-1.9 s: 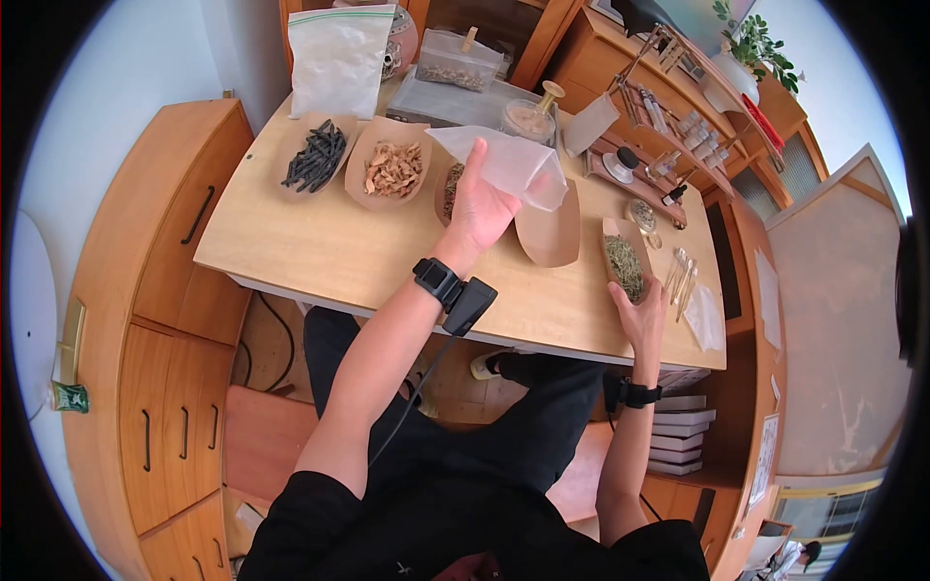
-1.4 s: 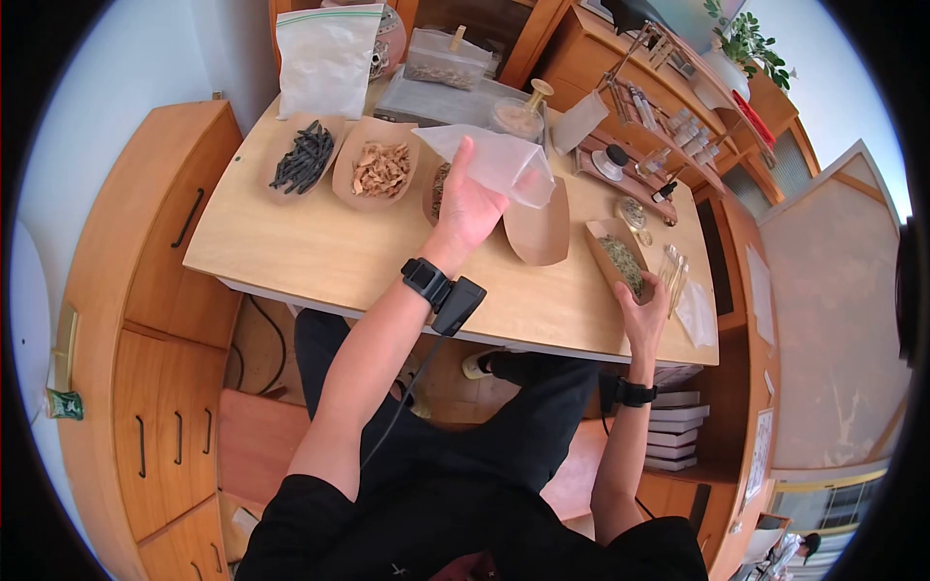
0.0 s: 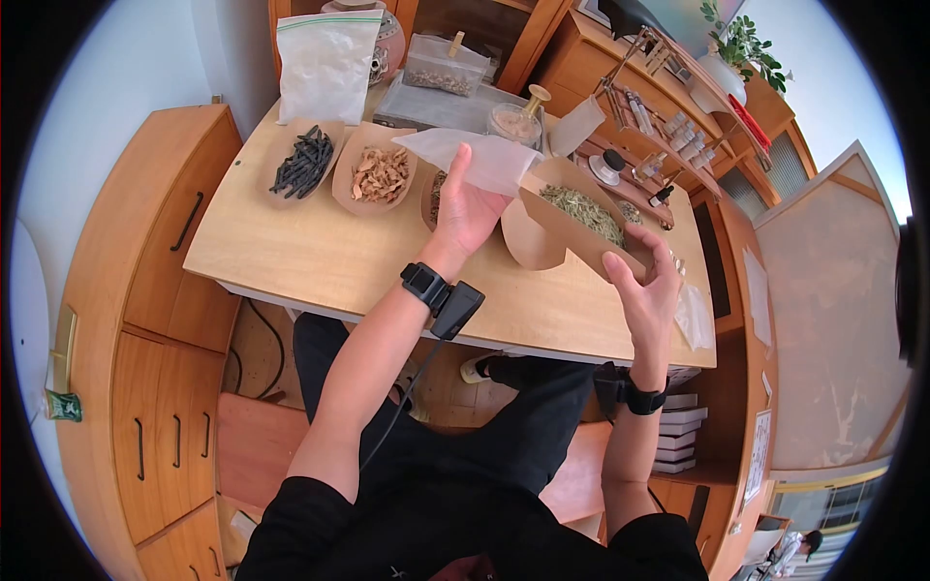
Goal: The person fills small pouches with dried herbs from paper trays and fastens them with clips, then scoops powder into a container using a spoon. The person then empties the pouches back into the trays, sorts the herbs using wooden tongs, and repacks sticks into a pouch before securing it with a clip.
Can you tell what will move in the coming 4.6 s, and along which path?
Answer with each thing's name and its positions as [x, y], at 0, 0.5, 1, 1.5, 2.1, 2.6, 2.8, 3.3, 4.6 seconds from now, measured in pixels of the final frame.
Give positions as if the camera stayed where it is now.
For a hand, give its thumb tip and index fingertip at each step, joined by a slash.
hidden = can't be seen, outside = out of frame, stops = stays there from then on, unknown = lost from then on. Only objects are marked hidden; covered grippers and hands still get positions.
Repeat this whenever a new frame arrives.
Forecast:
translucent white pouch: [477, 158] [461, 150] [455, 160] [458, 169] [456, 173] [455, 172] [455, 172] [456, 174] hidden
brown paper tray: [584, 218] [576, 211] [589, 199] [596, 192] [594, 186] [592, 183] [592, 183] [588, 180] [578, 173]
dried green herbs: [584, 214] [577, 209] [585, 195] [591, 190] [588, 185] [584, 183] [584, 183] [578, 179] [567, 172]
left hand: [461, 141]/[504, 140] [480, 151]/[522, 145] [507, 186]/[526, 137] [522, 198]/[526, 139] [515, 195]/[525, 139] [518, 192]/[521, 137] [513, 192]/[522, 140] [508, 187]/[524, 143] unknown
right hand: [606, 256]/[626, 232] [594, 249]/[622, 220] [612, 235]/[635, 194] [621, 229]/[636, 178] [620, 222]/[629, 175] [619, 222]/[622, 183] [619, 223]/[619, 181] [615, 215]/[622, 182] [599, 207]/[602, 173]

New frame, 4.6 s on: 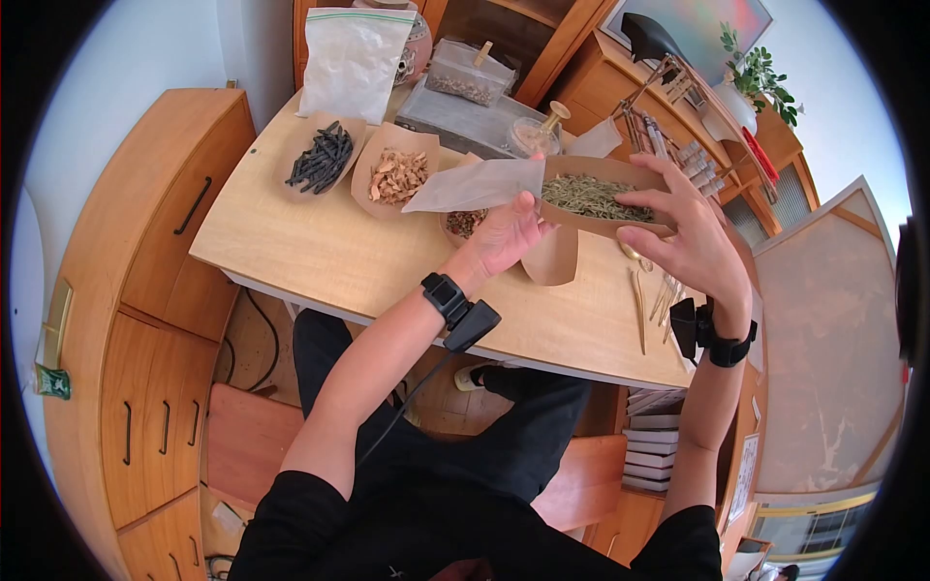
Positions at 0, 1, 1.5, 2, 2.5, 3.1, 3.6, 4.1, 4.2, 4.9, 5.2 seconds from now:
brown paper tray: [606, 199] [599, 206] [602, 213] [610, 217] [596, 184] [603, 175] [608, 174] [613, 175] [612, 175] [609, 165] [607, 163]
dried green herbs: [596, 198] [590, 206] [591, 214] [595, 218] [578, 185] [572, 179] [575, 176] [576, 172] [575, 171] [572, 165] [569, 165]
right hand: [624, 234]/[628, 201] [635, 194]/[630, 167] [598, 184]/[575, 189] [578, 189]/[548, 186] [688, 184]/[639, 147] [615, 208]/[667, 135] [628, 194]/[672, 137] [636, 189]/[673, 141] [637, 189]/[671, 140] [632, 180]/[665, 125] [628, 185]/[663, 121]

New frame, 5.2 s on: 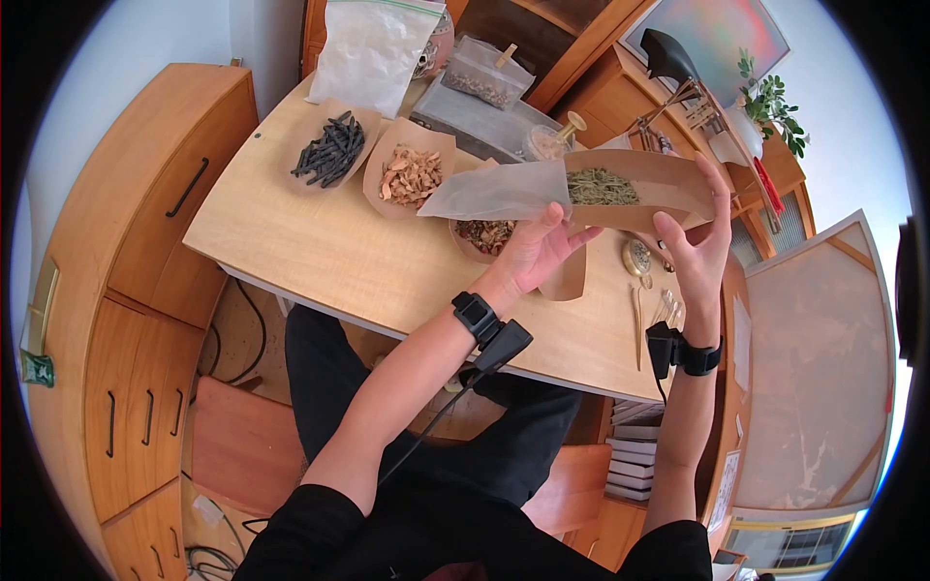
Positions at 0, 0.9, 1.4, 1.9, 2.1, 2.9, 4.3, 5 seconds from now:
brown paper tray: [638, 190] [638, 185] [636, 181] [632, 178] [630, 177] [621, 172] [603, 172] [643, 175]
dried green herbs: [600, 187] [590, 187] [580, 185] [572, 188] [571, 192] [461, 207] stops
left hand: [553, 205]/[581, 183] [558, 205]/[564, 208] [556, 209]/[564, 205] [552, 207]/[568, 202] [554, 205]/[572, 195] [549, 202]/[567, 192] [533, 188]/[574, 173] [533, 189]/[566, 167]
right hand: [657, 215]/[696, 155] [657, 211]/[697, 152] [654, 210]/[694, 146] [648, 211]/[688, 140] [643, 211]/[683, 137] [631, 212]/[670, 130] [609, 219]/[624, 141] [657, 223]/[719, 158]

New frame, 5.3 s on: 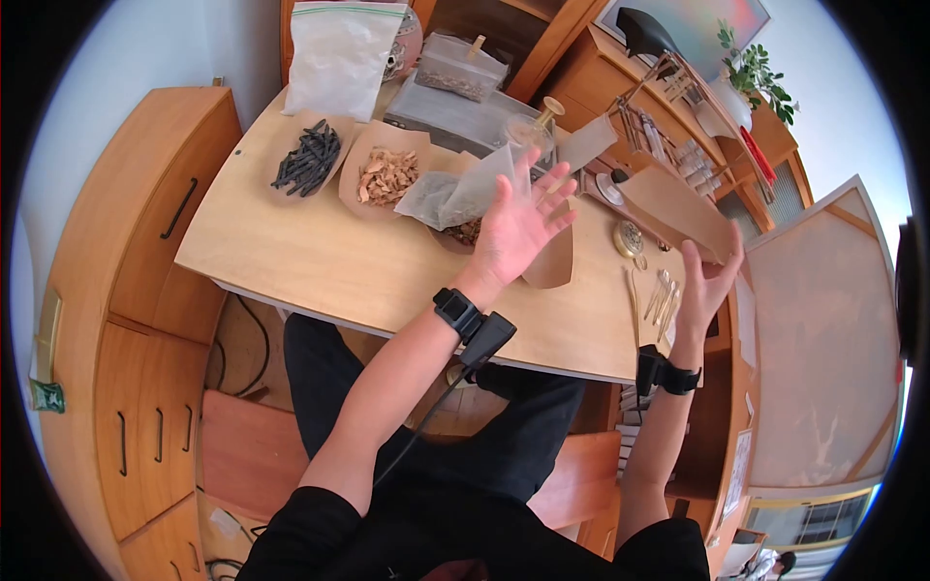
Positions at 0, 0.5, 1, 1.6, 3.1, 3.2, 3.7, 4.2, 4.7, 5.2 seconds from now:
translucent white pouch: [461, 190] [474, 190] [513, 184] [581, 173] [613, 119] [611, 115] [619, 112] [610, 109] [618, 102] [613, 92]
brown paper tray: [676, 212] [607, 249] [583, 251] stops
dried green herbs: [433, 200] [451, 203] [487, 209] [573, 193] [606, 154] [603, 150] [619, 149] [610, 141] [618, 135] [612, 125]
left hand: [498, 175]/[540, 153] [506, 168]/[548, 158] [534, 158]/[578, 165] [623, 72]/[662, 93] [607, 99]/[603, 114] [604, 92]/[605, 107] [613, 95]/[608, 99] [598, 78]/[606, 89] [597, 72]/[610, 82] [581, 58]/[596, 63]
right hand: [688, 243]/[732, 222] [609, 277]/[645, 265] [636, 228]/[662, 199] [575, 154]/[564, 141] [656, 122]/[635, 120] [651, 120]/[631, 121] [655, 119]/[639, 124] [641, 121]/[631, 120] [660, 118]/[647, 115] [652, 120]/[643, 116]

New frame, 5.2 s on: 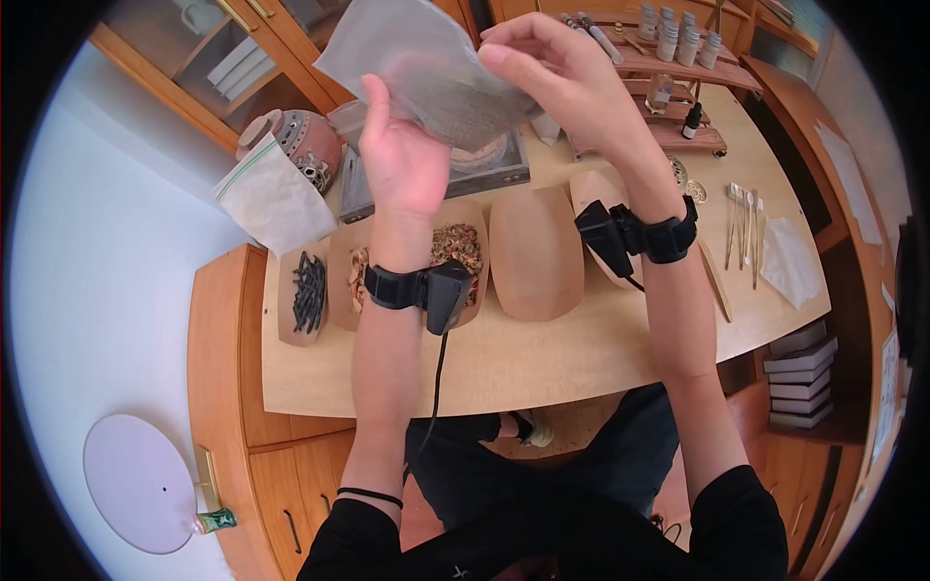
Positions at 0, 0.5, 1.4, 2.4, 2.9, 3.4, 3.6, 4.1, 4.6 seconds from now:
translucent white pouch: [429, 71] [466, 88] [463, 99] [487, 116] [473, 117] [476, 111] [495, 120] [472, 95] [483, 91]
dried green herbs: [468, 105] [489, 129] [479, 137] [497, 124] [481, 128] [484, 123] [506, 134] [484, 124] [496, 123]
left hand: [360, 80]/[399, 52] [404, 71]/[439, 58] [407, 74]/[425, 62] [459, 86]/[462, 72] [434, 90]/[434, 87] [432, 84]/[439, 85] [435, 85]/[447, 88] [439, 97]/[463, 67] [451, 85]/[473, 72]
right hand: [492, 59]/[495, 56] [506, 52]/[505, 60] [491, 82]/[495, 56] [531, 63]/[523, 52] [522, 68]/[521, 62] [522, 60]/[521, 57] [529, 63]/[528, 59] [489, 21]/[493, 21] outside/[508, 8]

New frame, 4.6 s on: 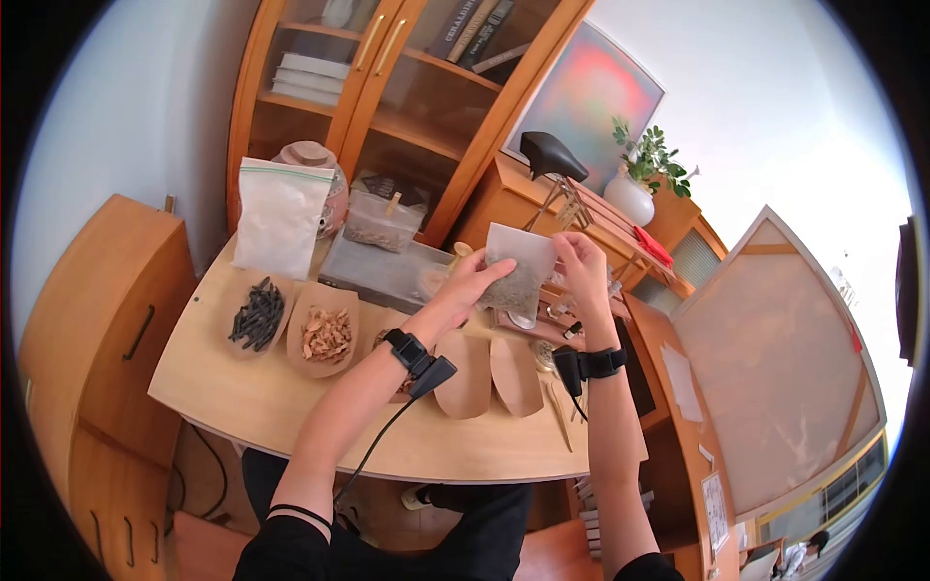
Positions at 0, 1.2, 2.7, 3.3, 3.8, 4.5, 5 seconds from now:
translucent white pouch: [517, 272] [463, 238] [453, 264] [390, 235] [370, 228] stops
dried green herbs: [513, 290] [455, 254] [441, 282] [382, 243] [366, 242] stops
small wooden clip: hidden hidden [473, 248] [400, 216] [378, 205] stops
left hand: [514, 262]/[515, 258] [463, 233]/[461, 227] [455, 266]/[459, 251] [369, 215]/[369, 212] [332, 202]/[334, 197] [348, 187]/[351, 186] [427, 312]/[444, 310]
right hand: [560, 238]/[554, 241] [558, 226]/[552, 244] [487, 246]/[499, 251] [401, 219]/[413, 212] [385, 198]/[392, 191] [464, 238]/[466, 225] [583, 350]/[580, 342]

